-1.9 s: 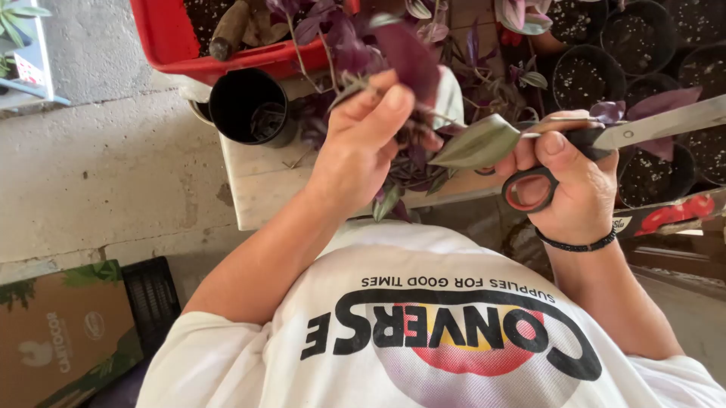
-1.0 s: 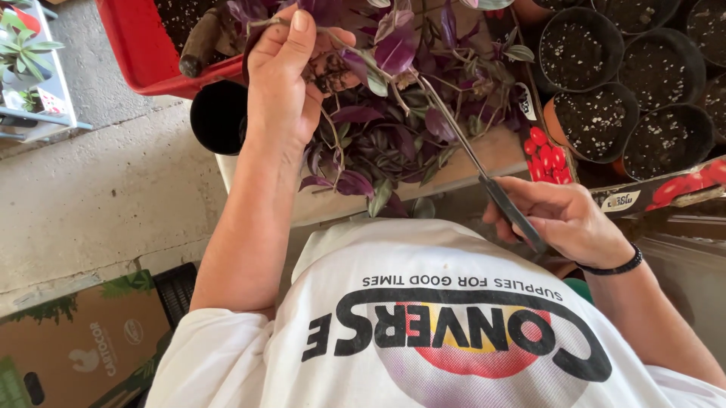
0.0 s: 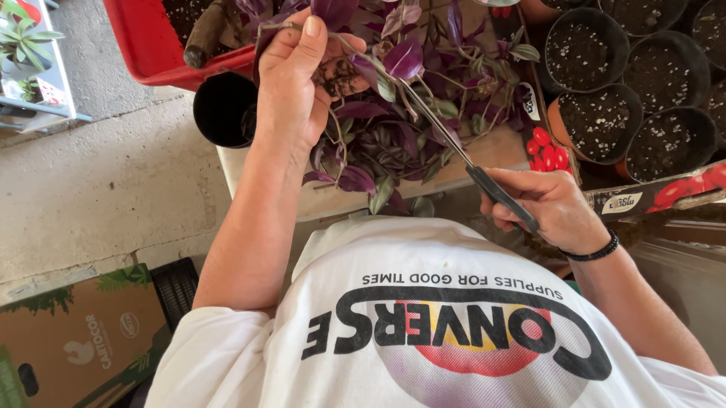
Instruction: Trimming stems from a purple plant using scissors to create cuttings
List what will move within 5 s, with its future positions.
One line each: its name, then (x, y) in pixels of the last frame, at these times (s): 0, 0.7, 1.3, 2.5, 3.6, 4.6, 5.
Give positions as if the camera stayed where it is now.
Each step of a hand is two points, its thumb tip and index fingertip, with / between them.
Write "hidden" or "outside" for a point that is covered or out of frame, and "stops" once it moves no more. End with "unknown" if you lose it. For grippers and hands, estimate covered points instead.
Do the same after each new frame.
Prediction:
black-handled scissors: (468, 164) (468, 154) (448, 157) (459, 124) (420, 159) (430, 159) (480, 97)
long branching purple plant stem: (329, 36) (316, 37) (301, 33) (304, 28) (317, 56) (314, 60) (329, 69)
left hand: (314, 25)/(325, 20) (313, 28)/(326, 21) (306, 31)/(321, 25) (326, 30)/(340, 22) (338, 125)/(341, 79) (324, 73)/(347, 87) (349, 99)/(365, 110)
right hand: (493, 212)/(477, 173) (497, 203)/(480, 163) (484, 198)/(461, 168) (488, 173)/(470, 140) (455, 194)/(433, 164) (465, 192)/(449, 160) (479, 147)/(452, 110)

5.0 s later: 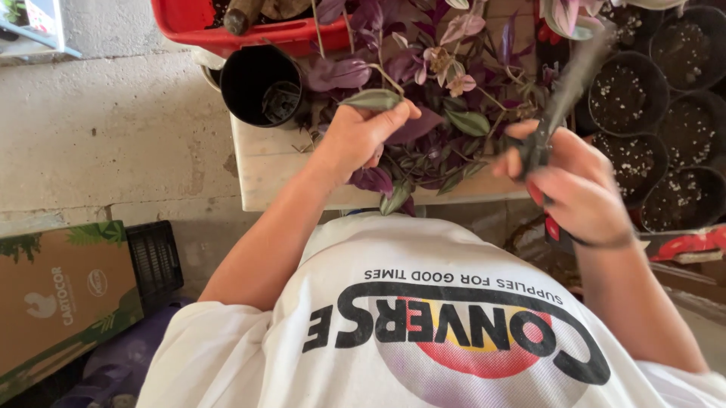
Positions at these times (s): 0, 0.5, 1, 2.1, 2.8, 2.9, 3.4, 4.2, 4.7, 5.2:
black-handled scissors: (544, 130) (436, 108) (452, 153) (438, 169) (642, 180) (643, 189) (703, 236) (677, 165) (589, 116) outside
long branching purple plant stem: (377, 66) (358, 62) stops
short cutting with green and purple leaves: hidden hidden (372, 84) (422, 89) (503, 78) (554, 86) outside (606, 80) (505, 61) outside
left hand: (407, 106)/(417, 118) (397, 144)/(400, 134) (352, 50)/(386, 36) (441, 137)/(436, 132) (513, 126)/(518, 131) (558, 136)/(565, 141) (721, 130)/outside (591, 141)/(590, 138) (488, 123)/(491, 117) (692, 87)/(701, 82)
right hand: (532, 180)/(511, 138) (437, 114)/(440, 115) (409, 175)/(402, 156) (433, 160)/(437, 153) (572, 169)/(559, 161) (571, 186)/(558, 176) (656, 232)/(638, 219) (591, 174)/(599, 164) (534, 113)/(530, 108) (714, 208)/(687, 212)

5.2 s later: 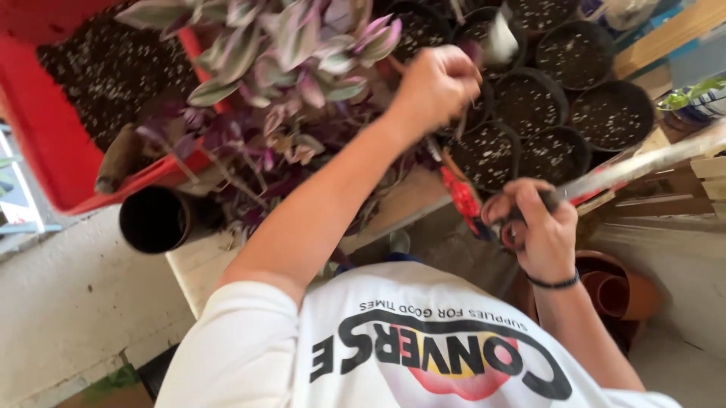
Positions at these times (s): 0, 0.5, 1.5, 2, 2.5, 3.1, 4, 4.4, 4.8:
black-handled scissors: (564, 194) (612, 191) hidden hidden outside (145, 276) (322, 247) (310, 261) (298, 274)
long branching purple plant stem: (221, 170) (221, 170) (221, 170) (221, 170) (221, 170) (221, 170) (208, 202) (199, 217) (189, 231)
short cutting with green and purple leaves: (482, 51) outside hidden hidden hidden hidden hidden hidden hidden
left hand: (474, 88)/(479, 81) outside (30, 284)/(62, 306) unknown
right hand: (523, 185)/(510, 195) (578, 201)/(559, 192) (242, 293)/(233, 295) (124, 379)/(131, 384) (75, 357)/(70, 356) (169, 348)/(173, 310) (347, 297)/(333, 253) (343, 309)/(323, 266) (331, 310)/(314, 280)

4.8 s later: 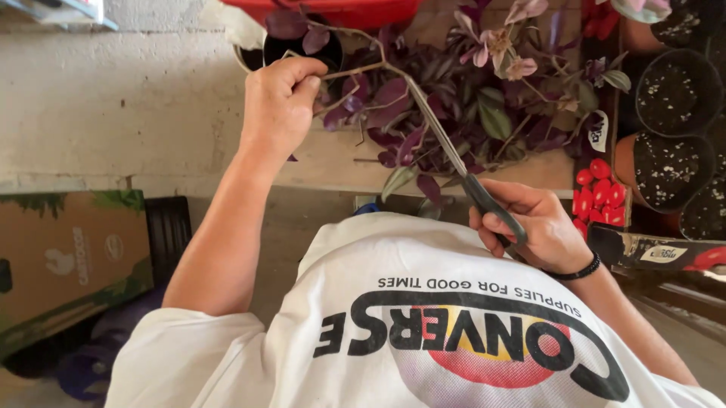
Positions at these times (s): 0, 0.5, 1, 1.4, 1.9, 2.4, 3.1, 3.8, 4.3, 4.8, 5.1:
black-handled scissors: (462, 170) (458, 166) (450, 153) (449, 141) (450, 130) (454, 117) (452, 114) (475, 150) (462, 127) (482, 114) (482, 126)
long branching purple plant stem: (361, 70) (380, 86) (400, 90) (400, 87) (403, 77) (404, 65) (395, 71) (394, 20) (410, 15) (423, 17) (427, 28)
left hand: (311, 78)/(327, 72) (330, 109)/(350, 91) (356, 130)/(361, 112) (368, 132)/(364, 123) (376, 130)/(372, 114) (382, 133)/(381, 118) (386, 135)/(384, 122) (395, 84)/(389, 77) (409, 81)/(401, 74) (416, 84)/(409, 75) (418, 89)/(411, 81)
right hand: (488, 220)/(468, 185) (489, 205)/(468, 208) (475, 193)/(460, 189) (472, 185)/(457, 179) (468, 175)/(457, 162) (474, 167)/(463, 134) (463, 165)/(459, 135) (503, 206)/(481, 162) (476, 184)/(463, 145) (484, 178)/(484, 137) (501, 194)/(491, 146)

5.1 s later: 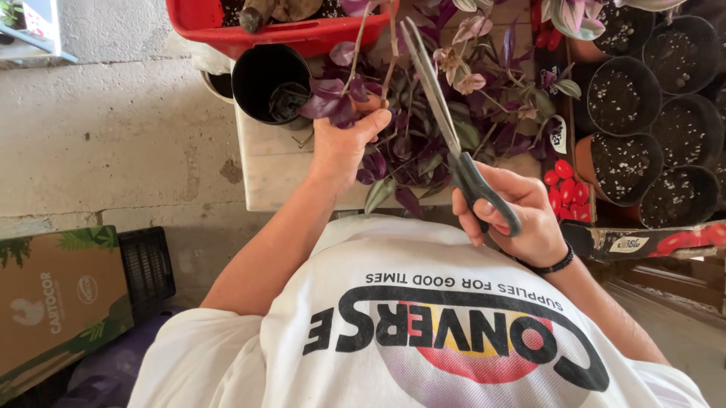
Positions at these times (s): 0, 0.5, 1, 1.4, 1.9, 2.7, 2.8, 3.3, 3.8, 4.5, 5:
black-handled scissors: (454, 147) (445, 144) (444, 145) (495, 121) (495, 134) (446, 95) (441, 94) (432, 110) (455, 108) (469, 180) (462, 182)
long branching purple plant stem: (394, 57) (400, 71) (403, 76) (411, 71) (388, 59) (395, 61) (401, 56) (404, 63) (388, 54) (363, 57) (368, 65)
left hand: (391, 113)/(383, 106) (393, 121)/(386, 113) (397, 129)/(388, 119) (404, 131)/(401, 120) (389, 127)/(388, 114) (378, 132)/(386, 99) (381, 131)/(385, 101) (386, 126)/(388, 104) (388, 96)/(393, 90) (376, 86)/(379, 80) (381, 96)/(384, 90)
right hand: (478, 210)/(464, 166) (469, 205)/(454, 161) (463, 201)/(453, 162) (493, 188)/(488, 140) (457, 166)/(457, 143) (423, 111)/(424, 101) (424, 112)/(422, 96) (426, 118)/(422, 101) (453, 139)/(441, 107) (510, 230)/(466, 199) (504, 229)/(462, 205)

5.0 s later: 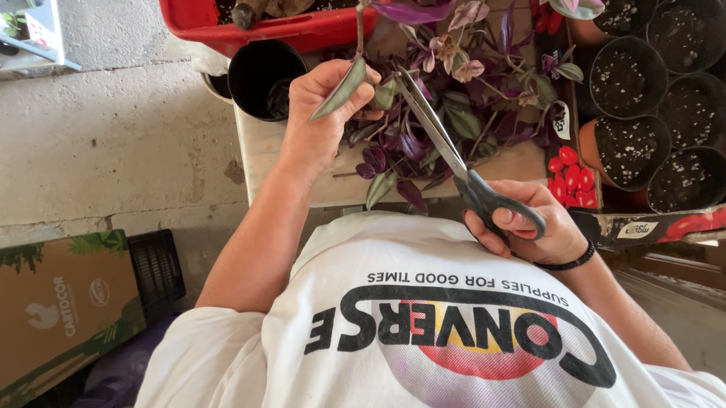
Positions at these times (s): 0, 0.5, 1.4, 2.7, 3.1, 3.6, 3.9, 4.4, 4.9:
black-handled scissors: (461, 170) (461, 154) (442, 177) (564, 172) (571, 194) (705, 74) outside (681, 20) (666, 104)
long branching purple plant stem: (360, 54) (347, 40) (349, 47) (389, 54) (605, 91) (695, 24) outside hidden hidden
left hand: (374, 85)/(377, 80) (373, 83)/(374, 79) (374, 84)/(373, 78) (429, 104)/(429, 98) (597, 141)/(597, 132) (622, 146)/(628, 138) (557, 135)/(563, 129) (471, 144)/(476, 138) (343, 121)/(351, 115)
right hand: (504, 216)/(462, 194) (477, 211)/(462, 174) (464, 229)/(451, 184) (526, 204)/(521, 164) (545, 175)/(561, 165) (678, 93)/(677, 101) (673, 19)/(681, 22) (655, 50)/(671, 49) (669, 136)/(662, 117)

